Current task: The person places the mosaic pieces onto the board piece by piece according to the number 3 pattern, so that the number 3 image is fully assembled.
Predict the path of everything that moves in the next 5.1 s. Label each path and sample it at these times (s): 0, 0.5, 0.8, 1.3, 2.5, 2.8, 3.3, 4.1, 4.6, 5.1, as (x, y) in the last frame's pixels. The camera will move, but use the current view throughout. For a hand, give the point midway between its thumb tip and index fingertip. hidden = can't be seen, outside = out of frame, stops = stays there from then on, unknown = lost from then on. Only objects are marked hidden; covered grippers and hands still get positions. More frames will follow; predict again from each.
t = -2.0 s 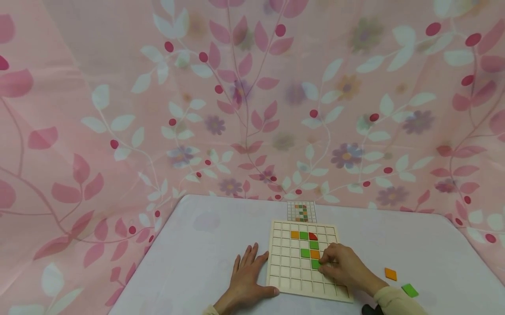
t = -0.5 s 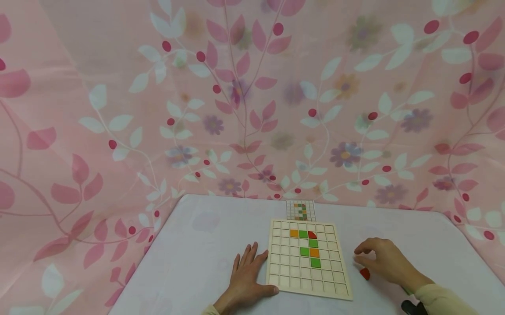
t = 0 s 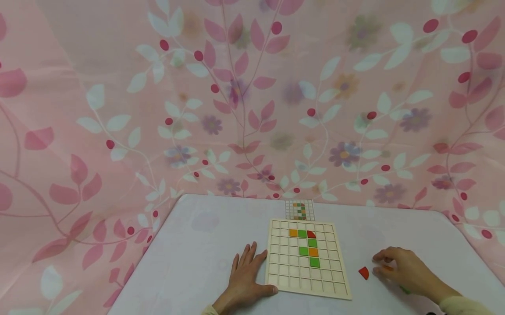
red quarter-circle mosaic piece: (364, 273) (364, 273) (365, 271) (363, 271) (361, 268) (359, 266) (350, 260) (323, 262) (316, 267) (315, 270)
right hand: (373, 270) (365, 273) (364, 274) (364, 275) (360, 274) (358, 272) (348, 267) (323, 269) (314, 273) (313, 277)

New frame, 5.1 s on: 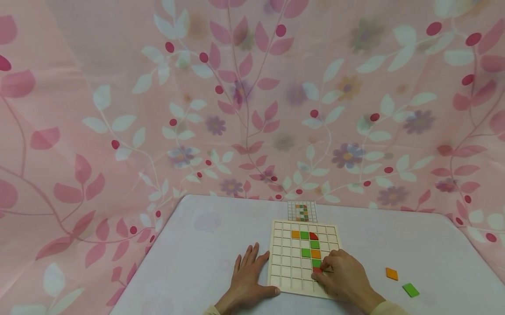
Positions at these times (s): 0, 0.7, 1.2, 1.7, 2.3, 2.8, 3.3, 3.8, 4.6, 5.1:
right hand: (316, 278) (316, 281) (317, 281) (317, 280) (320, 280) (321, 280) (352, 267) (388, 273) (414, 298) (409, 295)

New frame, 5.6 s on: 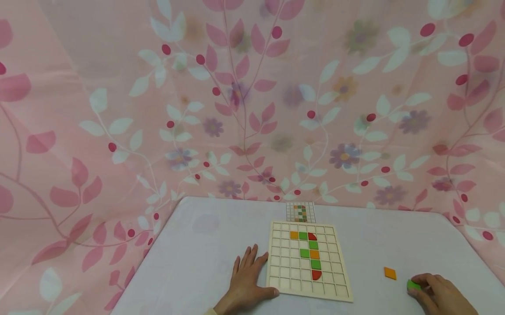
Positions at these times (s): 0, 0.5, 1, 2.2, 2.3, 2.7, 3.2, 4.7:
green square mosaic piece: (413, 285) (404, 280) (380, 274) (330, 264) (328, 266) (313, 272) (308, 273) (306, 274)
right hand: (408, 291) (399, 284) (378, 277) (329, 268) (325, 270) (312, 277) (306, 278) (305, 279)

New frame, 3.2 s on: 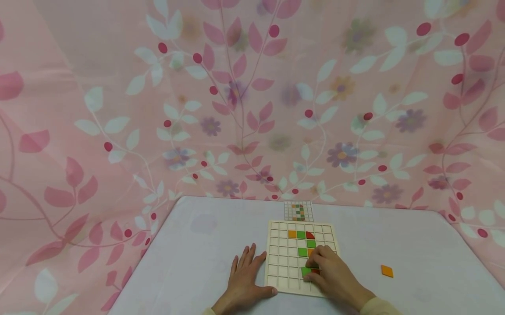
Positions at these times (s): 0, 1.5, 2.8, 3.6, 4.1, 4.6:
orange square mosaic piece: (387, 271) (387, 271) hidden (388, 271) (387, 272) (375, 266)
right hand: (304, 277) (303, 278) (369, 262) (389, 276) (390, 278) (378, 272)

